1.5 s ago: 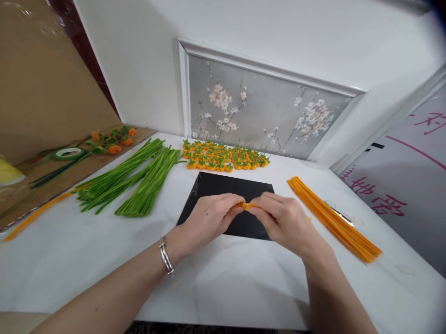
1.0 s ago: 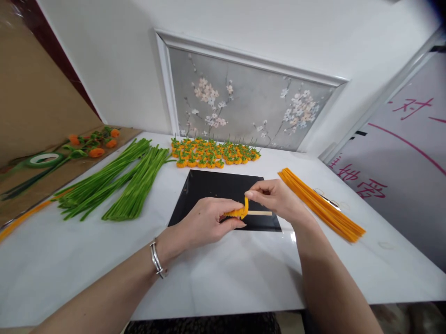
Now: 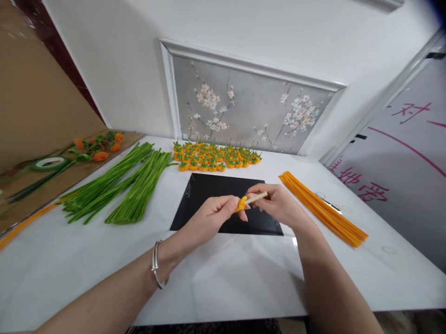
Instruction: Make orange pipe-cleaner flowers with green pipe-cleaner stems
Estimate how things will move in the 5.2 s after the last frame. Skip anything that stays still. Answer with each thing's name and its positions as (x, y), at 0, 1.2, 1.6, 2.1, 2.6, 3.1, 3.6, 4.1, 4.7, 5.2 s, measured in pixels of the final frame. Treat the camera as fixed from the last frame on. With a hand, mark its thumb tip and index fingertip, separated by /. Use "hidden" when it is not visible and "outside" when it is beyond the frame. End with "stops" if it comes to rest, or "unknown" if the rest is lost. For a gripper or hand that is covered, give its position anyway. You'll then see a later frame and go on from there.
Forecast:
orange pipe cleaner: (242, 204) (238, 194) (236, 192) (238, 196) (244, 211) (236, 202) (239, 201) (234, 202) (238, 210) (238, 206)
thin wooden stick: (252, 199) (247, 190) (246, 187) (247, 198) (254, 213) (246, 200) (241, 194) (239, 197) (248, 211) (248, 206)
left hand: (239, 199)/(246, 221) (239, 202)/(238, 217) (233, 201)/(243, 205) (240, 205)/(243, 213) (245, 221)/(239, 233) (236, 206)/(238, 189) (232, 200)/(241, 194) (230, 201)/(236, 197) (238, 212)/(239, 205) (236, 207)/(244, 200)
right hand: (249, 195)/(246, 199) (242, 202)/(241, 201) (236, 199)/(240, 200) (263, 184)/(256, 168) (246, 197)/(237, 197) (251, 197)/(238, 193) (249, 201)/(247, 206) (247, 208)/(245, 214) (248, 198)/(245, 202) (246, 214)/(253, 227)

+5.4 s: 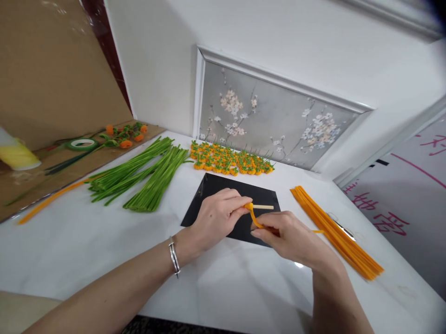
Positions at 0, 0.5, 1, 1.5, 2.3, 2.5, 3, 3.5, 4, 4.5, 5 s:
orange pipe cleaner: (251, 210) (254, 211) (257, 218) (251, 208) (258, 221) (256, 219) (252, 211) (258, 217) (250, 209) (251, 211) (259, 217)
thin wooden stick: (259, 206) (258, 211) (269, 221) (257, 203) (266, 225) (267, 221) (258, 207) (265, 220) (262, 205) (258, 207) (264, 221)
left hand: (247, 206)/(255, 203) (250, 210)/(254, 206) (254, 217)/(260, 214) (248, 210)/(257, 205) (256, 223)/(259, 223) (255, 220)/(263, 217) (246, 209)/(256, 209) (252, 217)/(258, 220) (250, 213)/(259, 207) (247, 211)/(258, 211) (256, 221)/(260, 223)
right hand: (256, 228)/(270, 243) (264, 212)/(261, 215) (263, 208)/(269, 220) (259, 224)/(279, 235) (260, 207)/(265, 215) (262, 208)/(273, 224) (262, 228)/(279, 243) (265, 206)/(264, 212) (263, 214)/(271, 230) (262, 215)/(263, 227) (266, 204)/(259, 207)

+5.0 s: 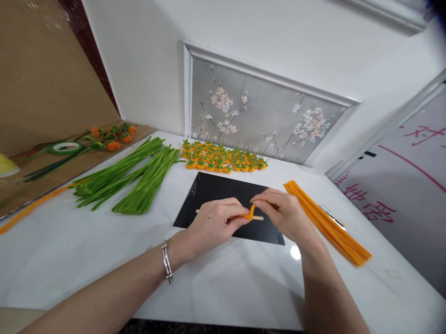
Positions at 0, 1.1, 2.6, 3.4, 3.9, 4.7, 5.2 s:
orange pipe cleaner: (250, 214) (243, 204) (236, 213) (240, 201) (237, 200) (245, 213) (240, 205)
thin wooden stick: (255, 218) (243, 204) (236, 213) (245, 197) (241, 194) (251, 217) (246, 203)
left hand: (248, 219)/(252, 220) (238, 215)/(245, 203) (243, 218)/(237, 208) (243, 205)/(240, 212) (234, 202)/(238, 206) (244, 218)/(237, 219) (238, 205)/(242, 201)
right hand: (257, 201)/(251, 204) (258, 202)/(260, 213) (245, 213)/(245, 221) (249, 207)/(247, 187) (249, 210)/(248, 217) (251, 204)/(249, 209) (253, 214)/(249, 224)

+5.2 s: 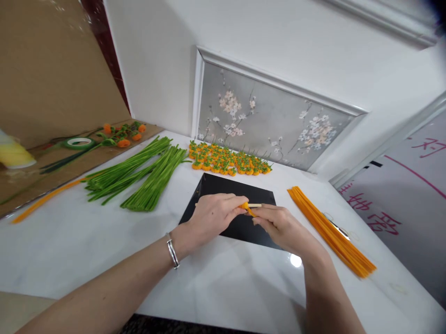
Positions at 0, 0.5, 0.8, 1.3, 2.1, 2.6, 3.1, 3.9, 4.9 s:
thin wooden stick: (252, 205) (250, 210) (256, 216) (256, 209) (251, 205) (255, 212) (259, 214) (249, 199) (253, 204)
left hand: (244, 207)/(248, 204) (247, 212)/(244, 209) (250, 217)/(243, 216) (247, 210)/(253, 202) (243, 208)/(247, 203) (249, 212)/(245, 210) (250, 214)/(251, 216) (247, 211)/(240, 220) (242, 207)/(245, 211)
right hand: (258, 217)/(254, 227) (258, 208)/(250, 210) (259, 206)/(254, 210) (259, 213)/(260, 229) (256, 212)/(253, 219) (259, 204)/(256, 210) (256, 207)/(264, 222) (259, 206)/(251, 197) (249, 206)/(248, 209)

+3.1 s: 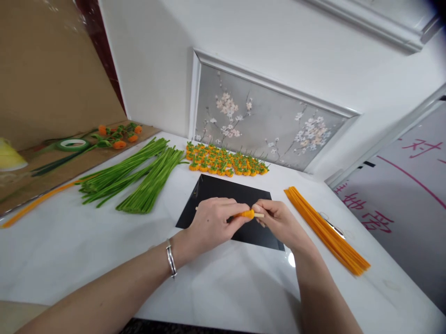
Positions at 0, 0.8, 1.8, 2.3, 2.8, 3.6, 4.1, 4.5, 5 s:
orange pipe cleaner: (247, 214) (241, 205) (244, 207) (244, 204) (239, 201) (242, 208) (243, 205) (241, 207) (247, 208)
thin wooden stick: (256, 215) (246, 200) (250, 205) (251, 203) (250, 200) (245, 207) (244, 205) (242, 207) (247, 208)
left hand: (247, 215)/(248, 217) (245, 212)/(238, 221) (239, 208)/(242, 212) (241, 208)/(249, 197) (237, 203)/(242, 189) (237, 210)/(241, 211) (238, 206)/(239, 206) (242, 213)/(239, 203) (242, 210)/(244, 211)
right hand: (253, 207)/(261, 222) (256, 206)/(248, 198) (247, 207)/(245, 210) (250, 205)/(246, 206) (252, 207)/(251, 189) (251, 209)/(247, 207) stops

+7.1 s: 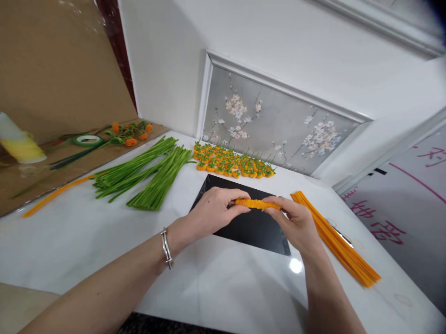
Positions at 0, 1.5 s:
orange pipe cleaner: (255, 204) (243, 202)
left hand: (248, 208)/(251, 203) (245, 205)/(241, 207)

